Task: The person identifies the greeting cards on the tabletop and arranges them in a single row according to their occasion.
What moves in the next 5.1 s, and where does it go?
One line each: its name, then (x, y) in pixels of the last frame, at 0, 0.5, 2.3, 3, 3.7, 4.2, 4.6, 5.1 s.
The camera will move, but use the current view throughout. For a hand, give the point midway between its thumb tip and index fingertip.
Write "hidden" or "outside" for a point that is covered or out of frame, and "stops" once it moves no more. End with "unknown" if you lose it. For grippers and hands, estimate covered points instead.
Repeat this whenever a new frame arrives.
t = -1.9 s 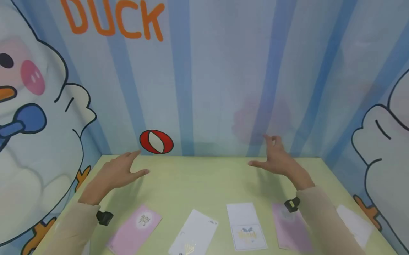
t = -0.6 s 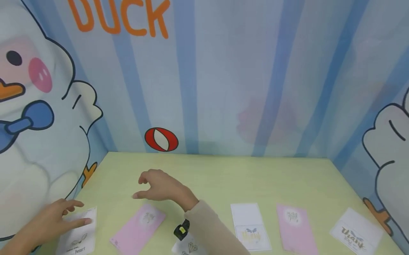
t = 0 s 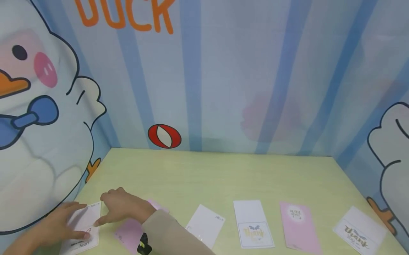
white greeting card with heart lettering: (82, 229) (84, 228) (87, 222) (99, 204) (130, 177) (147, 166) (153, 166) (153, 168)
left hand: (97, 211) (98, 211) (94, 204) (98, 187) (126, 169) (142, 160) (148, 161) (147, 162)
right hand: (106, 205) (101, 208) (107, 209) (122, 193) (148, 171) (162, 160) (167, 159) (166, 163)

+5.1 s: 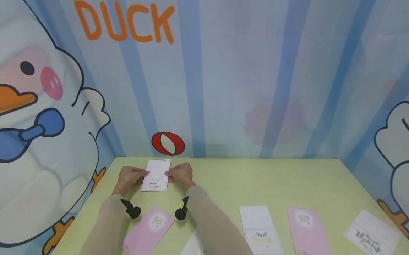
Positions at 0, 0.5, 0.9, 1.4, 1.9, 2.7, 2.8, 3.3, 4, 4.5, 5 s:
white greeting card with gold diamond: (195, 243) (195, 243) (195, 243) (195, 243) (195, 243) (195, 243) (195, 243) (220, 231) (223, 235) (223, 238) (226, 236)
left hand: (151, 169) (151, 171) (152, 172) (151, 169) (167, 166) (199, 211) (200, 216) (208, 227) stops
right hand: (170, 169) (169, 171) (170, 172) (168, 168) (180, 165) (206, 209) (209, 214) (214, 228) (217, 231) (219, 234) (220, 231)

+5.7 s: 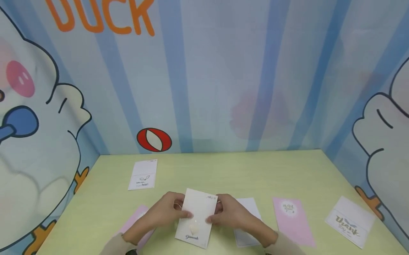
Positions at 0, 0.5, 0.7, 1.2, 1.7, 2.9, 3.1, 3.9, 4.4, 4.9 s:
white greeting card with gold diamond: (197, 217) (194, 193) (192, 187) (184, 174) (177, 168) (171, 171) stops
left hand: (194, 204) (186, 184) (184, 178) (175, 168) (171, 162) (164, 167) (163, 167) (164, 162) (160, 188) (153, 213)
right hand: (205, 207) (206, 186) (204, 179) (196, 166) (189, 161) (183, 166) (182, 166) (180, 164) (168, 184) (161, 211)

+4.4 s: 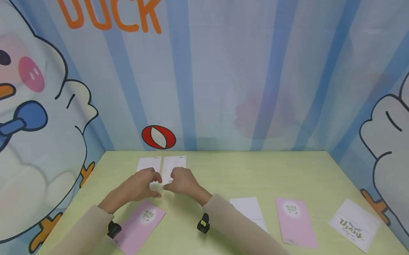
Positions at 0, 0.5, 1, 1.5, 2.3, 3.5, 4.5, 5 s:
pink greeting card: (139, 227) (142, 225) (142, 226) (139, 227) (139, 227) (147, 220) (180, 181) (194, 165)
left hand: (164, 185) (156, 209) (156, 215) (151, 215) (152, 214) (149, 203) (173, 171) (184, 158)
right hand: (172, 182) (164, 208) (155, 215) (152, 214) (154, 227) (162, 209) (193, 173) (205, 158)

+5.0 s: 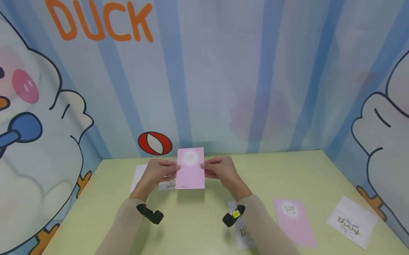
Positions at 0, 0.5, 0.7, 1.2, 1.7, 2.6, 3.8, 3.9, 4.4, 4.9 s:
pink greeting card: (190, 169) (197, 165) (197, 169) (200, 171) stops
left hand: (181, 163) (188, 160) (188, 163) (189, 166) (190, 167) (194, 164) (265, 199) (269, 204) (282, 212) (280, 218)
right hand: (201, 162) (206, 159) (206, 162) (208, 165) (208, 166) (210, 165) (272, 191) (276, 196) (284, 208) (284, 207)

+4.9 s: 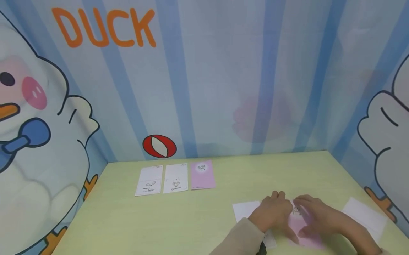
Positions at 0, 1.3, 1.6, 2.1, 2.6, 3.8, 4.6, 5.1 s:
pink greeting card: (300, 225) (302, 224) (302, 223) (303, 212) (291, 195) (239, 168) (232, 170) (229, 171)
left hand: (285, 220) (284, 210) (283, 210) (282, 198) (270, 190) (227, 164) (220, 167) (217, 168)
right hand: (289, 209) (290, 209) (297, 206) (302, 198) (291, 185) (247, 161) (236, 164) (234, 166)

